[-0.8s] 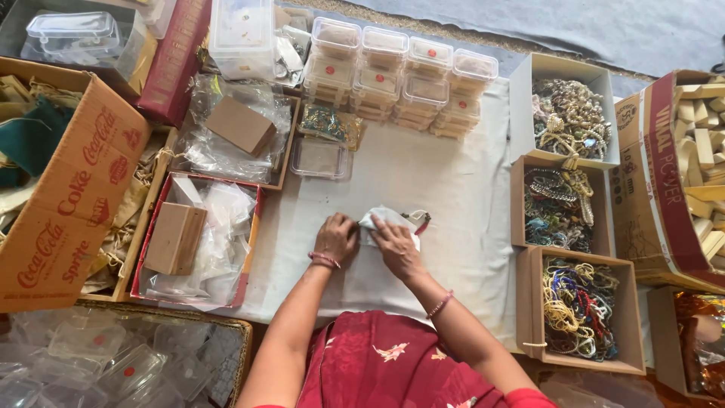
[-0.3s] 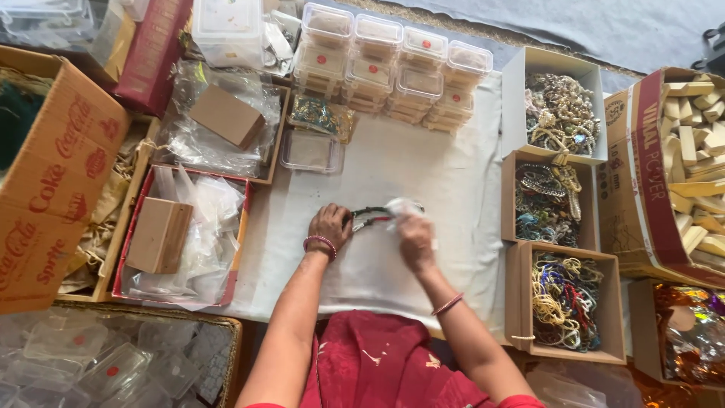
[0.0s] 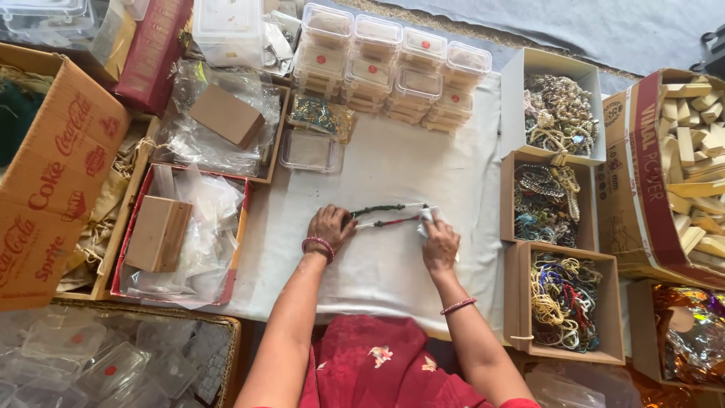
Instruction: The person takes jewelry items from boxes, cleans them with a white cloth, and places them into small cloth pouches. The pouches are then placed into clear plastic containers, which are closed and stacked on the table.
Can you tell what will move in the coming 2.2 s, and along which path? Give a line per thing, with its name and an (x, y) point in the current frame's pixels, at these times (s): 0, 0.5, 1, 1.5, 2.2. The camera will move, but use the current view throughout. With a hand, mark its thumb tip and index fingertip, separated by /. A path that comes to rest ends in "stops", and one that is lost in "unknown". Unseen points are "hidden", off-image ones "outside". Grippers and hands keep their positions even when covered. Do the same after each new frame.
white cleaning cloth: (431, 222) (430, 199) (468, 213) (481, 227) (481, 227)
green, red and white beaded necklace: (383, 215) (382, 213) (383, 215) (386, 227) (381, 243)
left hand: (354, 222)/(347, 216) (349, 220)/(344, 216) (352, 225)/(343, 214) (380, 214)/(375, 213) (391, 218)/(384, 237)
right hand: (431, 232)/(421, 216) (423, 212)/(415, 194) (461, 222)/(462, 206) (392, 225)/(387, 211) (390, 232)/(394, 221)

